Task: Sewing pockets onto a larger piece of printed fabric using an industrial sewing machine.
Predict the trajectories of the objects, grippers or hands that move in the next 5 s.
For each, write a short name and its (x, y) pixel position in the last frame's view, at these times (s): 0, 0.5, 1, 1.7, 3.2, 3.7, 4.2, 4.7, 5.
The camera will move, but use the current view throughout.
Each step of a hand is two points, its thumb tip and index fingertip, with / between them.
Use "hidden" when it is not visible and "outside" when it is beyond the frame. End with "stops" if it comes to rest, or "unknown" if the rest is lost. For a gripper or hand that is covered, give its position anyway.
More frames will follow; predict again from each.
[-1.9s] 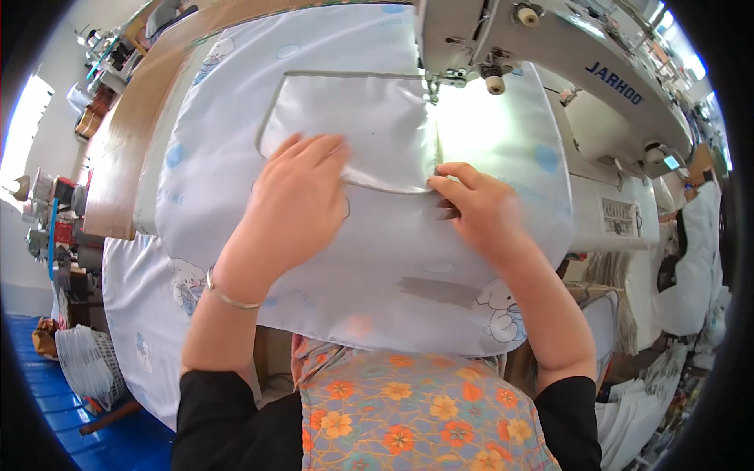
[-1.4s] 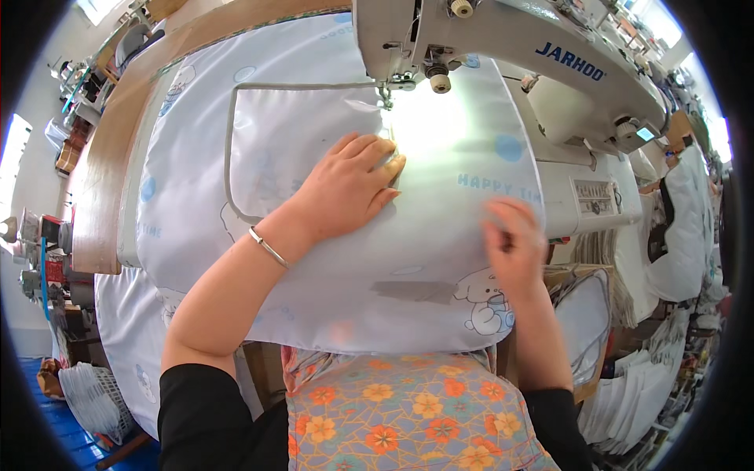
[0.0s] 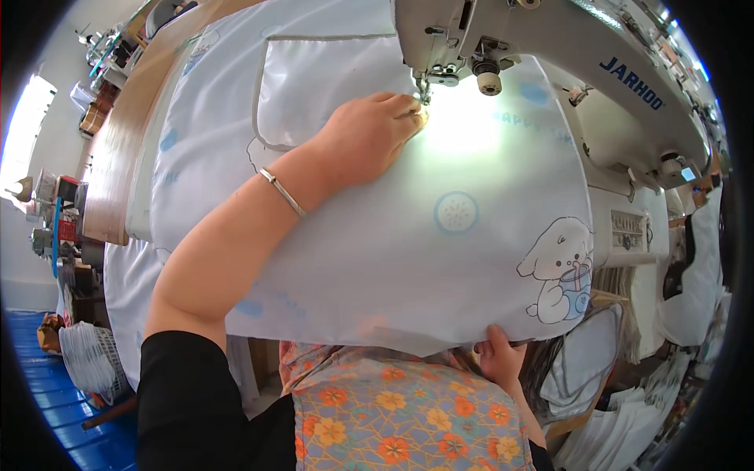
pale blue cartoon-print fabric panel: (371, 188) (366, 184) (373, 185) (374, 185) (369, 201) (369, 183) (375, 161) (370, 187) (356, 191)
white pocket with grey trim: (332, 92) (330, 84) (321, 100) (323, 115) (336, 122) (342, 112) (342, 88) (329, 95) (324, 99)
small dark thread snips: hidden (503, 348) (601, 267) (489, 337) hidden (520, 346) (561, 313) (605, 190) (581, 251)
left hand: (404, 132)/(421, 119) (402, 123)/(416, 115) (399, 123)/(417, 110) (407, 124)/(417, 109) (425, 162)/(428, 138) (414, 165)/(424, 139) (414, 142)/(419, 126) (418, 137)/(411, 121) (411, 140)/(407, 122)
right hand: (486, 330)/(495, 316) (471, 334)/(481, 324) (583, 250)/(600, 235) (476, 323)/(480, 305) (511, 324)/(512, 322) (502, 326)/(514, 314) (546, 290)/(557, 278) (592, 188)/(606, 170) (562, 236)/(575, 210)

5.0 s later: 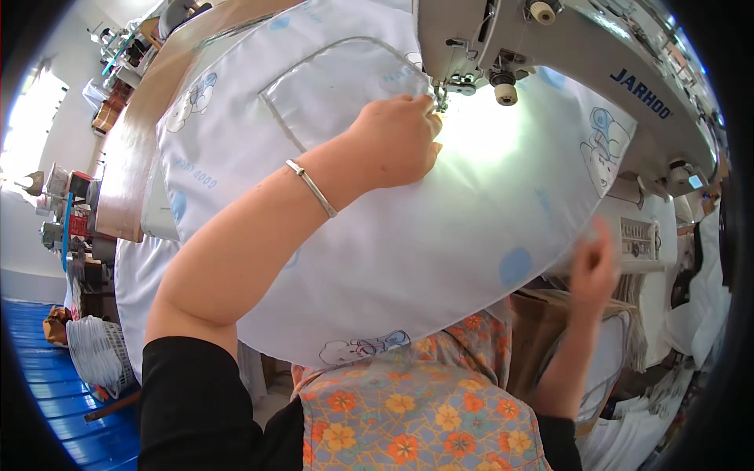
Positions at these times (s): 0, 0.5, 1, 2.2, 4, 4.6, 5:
pale blue cartoon-print fabric panel: (377, 194) (380, 192) (382, 191) (368, 218) (380, 214) (377, 203) (376, 191)
white pocket with grey trim: (348, 102) (347, 110) (348, 114) (350, 127) (358, 124) (358, 123) (359, 115)
small dark thread snips: (593, 259) (518, 329) (584, 274) (579, 273) (600, 289) (462, 206) (467, 194)
left hand: (432, 145)/(428, 128) (426, 134)/(436, 121) (433, 146)/(438, 121) (425, 165)/(430, 132) (446, 166)/(450, 134) (275, 191)/(285, 168) (258, 180)/(269, 164)
right hand: (575, 244)/(588, 219) (488, 317)/(484, 305) (560, 265)/(553, 255) (555, 266)/(552, 260) (581, 269)/(586, 261) (465, 194)/(449, 183) (468, 188)/(453, 173)

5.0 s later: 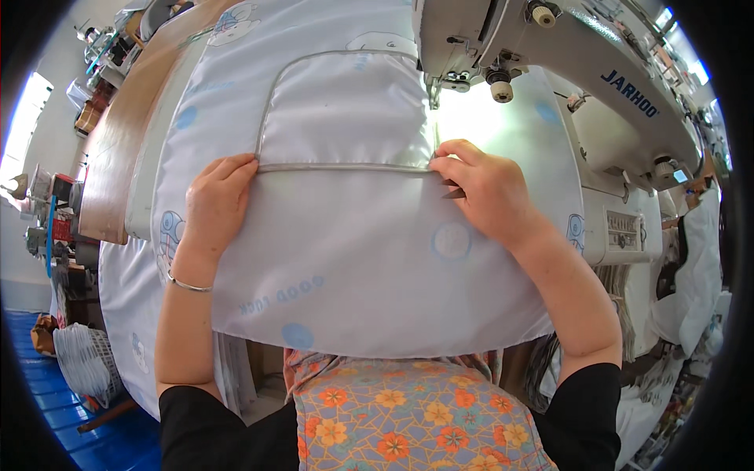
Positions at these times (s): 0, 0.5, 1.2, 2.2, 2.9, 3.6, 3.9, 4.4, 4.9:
pale blue cartoon-print fabric panel: (365, 188) (369, 150) (313, 147) (294, 133) (294, 133) hidden hidden hidden hidden
pale blue cartoon-print fabric panel: (130, 318) (130, 318) (130, 318) (130, 318) (130, 318) (150, 335) (137, 300) (178, 275) (286, 231)
white pocket with grey trim: (346, 112) (348, 79) (340, 72) (331, 63) hidden hidden hidden hidden hidden
small dark thread snips: (455, 190) (453, 152) (458, 150) (411, 160) (537, 239) (554, 218) (541, 224) (367, 301) hidden
left hand: (244, 180)/(255, 163) (254, 140)/(263, 131) (240, 132)/(247, 114) (315, 225)/(322, 211) (398, 140)/(399, 110) (132, 312)/(139, 306) (108, 169)/(114, 157) (380, 59)/(388, 56) (416, 127)/(420, 95)
right hand: (455, 183)/(441, 168) (459, 150)/(439, 129) (461, 151)/(436, 124) (402, 172)/(407, 150) (524, 238)/(530, 217) (547, 214)/(551, 192) (527, 220)/(521, 204) (390, 289)/(358, 274) (448, 233)/(438, 207)

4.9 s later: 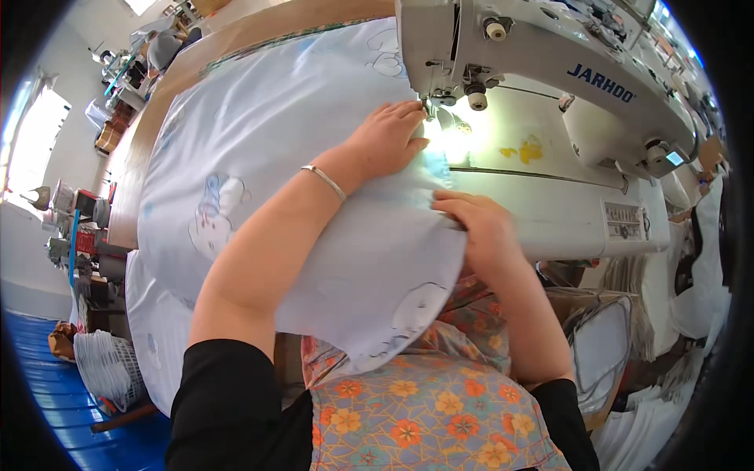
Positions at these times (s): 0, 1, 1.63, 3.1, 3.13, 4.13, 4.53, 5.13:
pale blue cartoon-print fabric panel: (306, 206) (356, 186) (396, 194) (401, 217) (405, 221) (366, 215) stops
white pocket with grey trim: (596, 350) (596, 350) (596, 350) (606, 343) (605, 341) (344, 280) (377, 299) (375, 309)
small dark thread snips: hidden hidden hidden hidden hidden (426, 268) (474, 230) (462, 238)
left hand: (420, 140)/(422, 112) (200, 168)/(190, 157) (201, 150)/(194, 139) (258, 205)/(250, 172) (286, 198)/(283, 162) (368, 206)/(373, 185) (420, 207)/(420, 204) (411, 239)/(415, 235)
right hand: (450, 233)/(440, 209) (569, 278)/(569, 266) (561, 267)/(564, 251) (575, 346)/(578, 343) (574, 348)/(577, 345) (435, 261)/(417, 238) (450, 222)/(443, 210) (439, 242)/(439, 236)

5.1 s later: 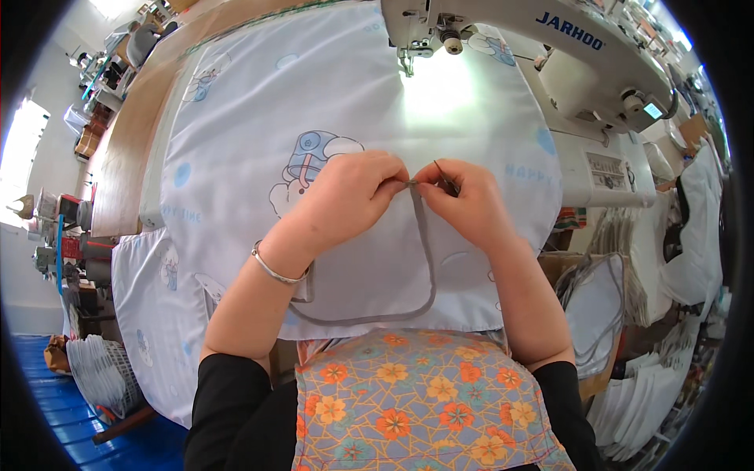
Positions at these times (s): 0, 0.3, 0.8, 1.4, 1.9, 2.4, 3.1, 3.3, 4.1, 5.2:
pale blue cartoon-print fabric panel: (348, 177) (348, 177) (348, 177) (347, 161) (350, 163) (355, 174) (351, 176) (349, 179) (353, 183) (364, 155)
white pocket with grey trim: (365, 253) (359, 231) (329, 137) (334, 129) (334, 126) (334, 107) (336, 102) (339, 106) (334, 108) (340, 71)
small dark thread snips: (447, 181) (445, 142) (442, 128) (439, 114) (427, 148) (425, 132) (429, 175) (428, 175) (488, 196) (536, 281)
left hand: (396, 182)/(399, 179) (339, 172)/(344, 165) (406, 113)/(408, 103) (405, 109)/(409, 89) (401, 112)/(406, 93) (217, 197)/(213, 177) (267, 150)/(266, 154) (264, 159)/(260, 166) (405, 162)/(420, 128) (398, 103)/(407, 96)
right hand: (424, 186)/(423, 181) (418, 149)/(423, 149) (417, 86)/(425, 86) (441, 115)/(428, 100) (441, 149)/(421, 130) (441, 137)/(422, 117) (436, 171)/(420, 154) (435, 171)/(419, 154) (484, 189)/(473, 164) (527, 272)/(526, 263)

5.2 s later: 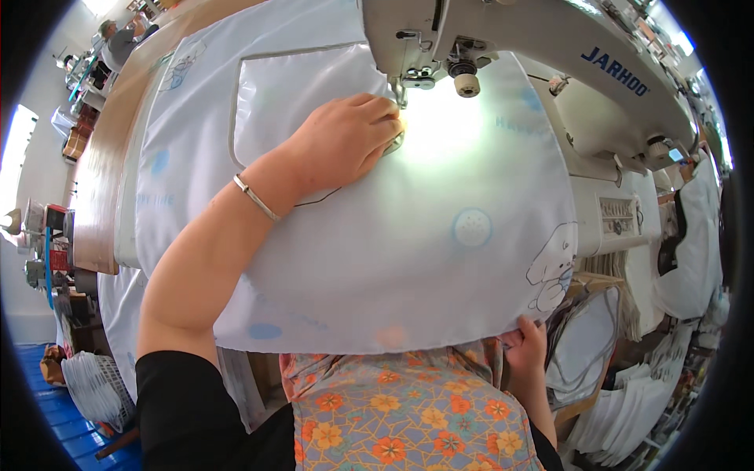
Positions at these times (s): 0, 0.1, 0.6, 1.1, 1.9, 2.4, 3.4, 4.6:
pale blue cartoon-print fabric panel: (348, 194) (349, 189) (356, 191) (347, 202) (352, 218) (358, 214) (356, 200) (352, 197)
white pocket with grey trim: (312, 108) (312, 105) (310, 106) (300, 126) (302, 135) (322, 146) (320, 128) (305, 109)
small dark thread snips: (530, 326) (522, 332) (550, 307) (577, 205) (554, 319) (604, 239) (515, 342) (578, 280)
left hand: (388, 140)/(399, 129) (386, 136)/(397, 126) (388, 135)/(396, 121) (388, 135)/(394, 120) (393, 134)/(397, 120) (400, 151)/(402, 130) (402, 170)/(406, 145) (387, 143)/(389, 124)
right hand: (521, 318)/(521, 306) (512, 322)/(511, 310) (533, 297)/(552, 270) (569, 199)/(573, 170) (528, 317)/(526, 301) (585, 238)/(583, 221) (499, 332)/(499, 328) (545, 266)/(555, 243)

